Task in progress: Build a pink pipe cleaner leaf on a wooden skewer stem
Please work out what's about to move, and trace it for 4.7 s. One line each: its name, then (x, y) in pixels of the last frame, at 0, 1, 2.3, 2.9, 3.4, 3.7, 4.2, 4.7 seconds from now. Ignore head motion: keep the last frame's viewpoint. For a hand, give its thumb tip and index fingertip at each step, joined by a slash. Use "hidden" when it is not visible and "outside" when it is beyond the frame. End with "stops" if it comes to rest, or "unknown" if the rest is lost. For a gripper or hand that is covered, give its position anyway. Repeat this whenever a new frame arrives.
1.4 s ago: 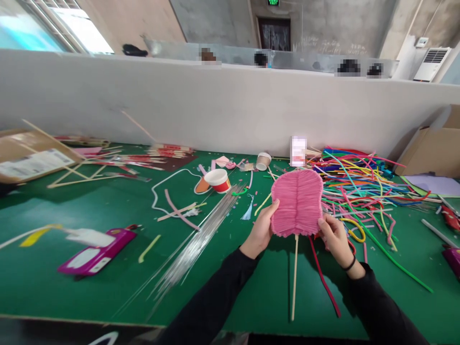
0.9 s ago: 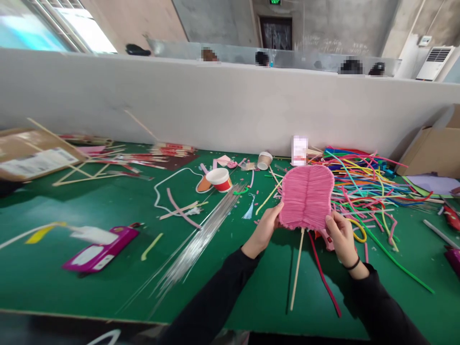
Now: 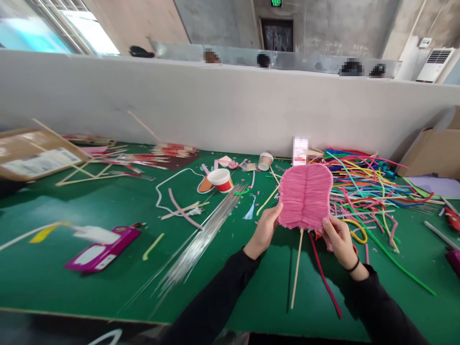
pink pipe cleaner leaf on a wooden skewer: (305, 199) (300, 201) (303, 203) (305, 203) (306, 203) (311, 205) (311, 206) (318, 206)
left hand: (283, 203)/(293, 212) (286, 202)/(295, 205) (289, 204)/(299, 211) (289, 205)/(300, 212) (290, 207)/(301, 214) (291, 211)/(301, 224) (291, 210)/(299, 225) (306, 234)/(298, 239)
right hand: (323, 218)/(325, 235) (318, 221)/(318, 244) (313, 226)/(308, 243) (309, 229)/(306, 243) (311, 228)/(310, 243) (308, 232)/(309, 239) (306, 231)/(305, 224) (315, 225)/(315, 235)

